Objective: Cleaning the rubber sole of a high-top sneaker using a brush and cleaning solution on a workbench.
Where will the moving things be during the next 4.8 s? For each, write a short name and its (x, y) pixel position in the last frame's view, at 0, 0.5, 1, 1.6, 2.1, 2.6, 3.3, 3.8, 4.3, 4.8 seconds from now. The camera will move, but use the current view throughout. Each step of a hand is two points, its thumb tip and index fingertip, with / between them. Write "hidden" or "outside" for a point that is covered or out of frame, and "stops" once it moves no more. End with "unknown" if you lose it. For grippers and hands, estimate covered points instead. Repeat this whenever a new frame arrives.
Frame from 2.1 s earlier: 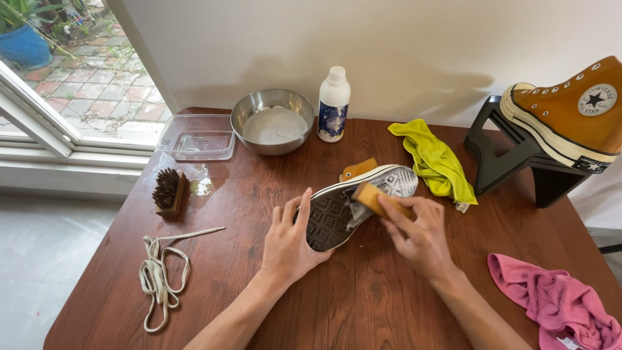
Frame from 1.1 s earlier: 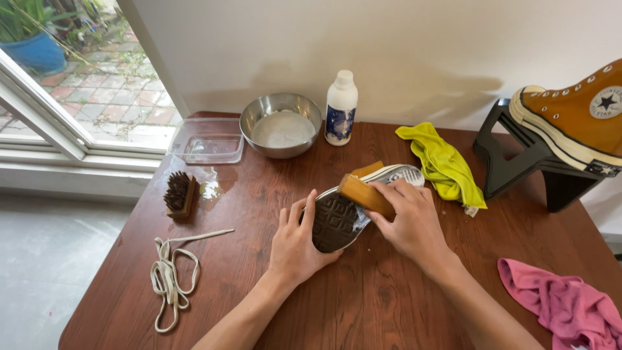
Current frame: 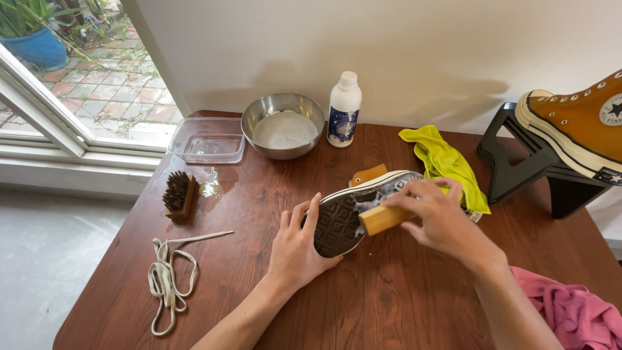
wooden scrub brush with blue bristles: (386, 217) (401, 194) (399, 203) (404, 195) (382, 201) (405, 194) (415, 182) (395, 189) (440, 174) (451, 168)
right hand: (404, 223)/(389, 203) (406, 216)/(409, 188) (400, 225)/(405, 196) (403, 217)/(409, 190) (378, 226)/(393, 204) (395, 214)/(418, 199) (410, 198)/(427, 183) (389, 208)/(406, 190) (436, 187)/(456, 177) (447, 184)/(466, 170)

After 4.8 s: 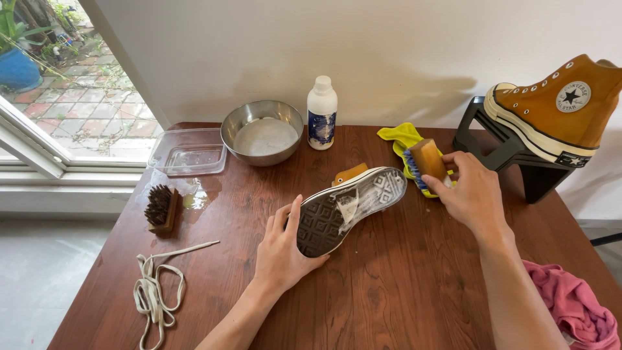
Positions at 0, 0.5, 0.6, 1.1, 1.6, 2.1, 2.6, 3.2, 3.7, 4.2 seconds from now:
wooden scrub brush with blue bristles: (427, 163) (403, 177) (399, 177) (399, 180) (389, 186) (405, 174) (387, 187) (412, 174) (412, 171) (403, 167)
right hand: (424, 179)/(441, 164) (400, 190)/(417, 179) (397, 192)/(415, 180) (393, 194)/(417, 179) (382, 205)/(405, 186) (404, 192)/(421, 173) (387, 202)/(404, 182) (406, 189)/(425, 178) (409, 187)/(427, 175) (401, 181)/(414, 164)

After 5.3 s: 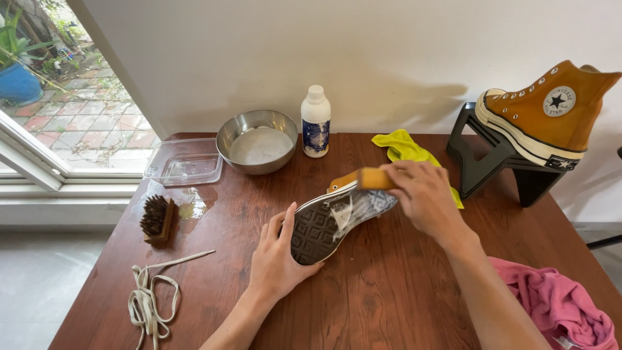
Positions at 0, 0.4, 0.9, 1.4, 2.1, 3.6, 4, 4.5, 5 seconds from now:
wooden scrub brush with blue bristles: (379, 180) (373, 186) (363, 200) (362, 198) (365, 188) (381, 202) (369, 204) (386, 188) (394, 186)
right hand: (392, 190)/(388, 166) (391, 194)/(381, 172) (385, 203)/(373, 181) (383, 203)/(370, 182) (360, 206)/(369, 170) (368, 215)/(377, 190) (356, 221)/(367, 191) (369, 205)/(386, 177) (379, 200)/(396, 178)

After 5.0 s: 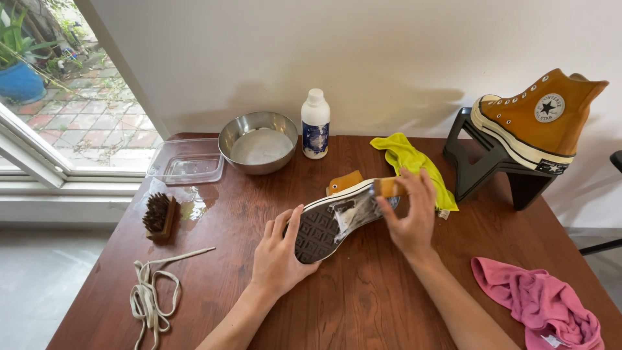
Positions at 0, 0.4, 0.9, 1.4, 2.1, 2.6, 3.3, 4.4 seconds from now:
wooden scrub brush with blue bristles: (390, 188) (379, 195) (380, 192) (379, 196) (401, 186) (401, 185) (367, 203) (403, 189)
right hand: (375, 201)/(392, 180) (362, 207)/(380, 185) (361, 206)/(378, 183) (362, 207)/(378, 186) (384, 197)/(401, 179) (384, 196)/(400, 176) (350, 218)/(363, 195) (386, 198)/(401, 178)

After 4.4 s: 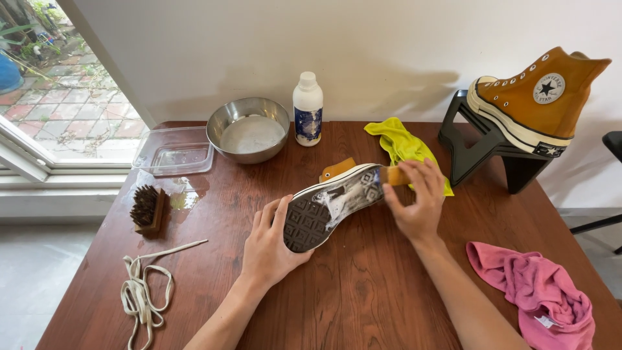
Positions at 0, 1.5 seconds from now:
wooden scrub brush with blue bristles: (398, 176) (371, 190)
right hand: (380, 186)/(396, 165) (351, 208)/(362, 188)

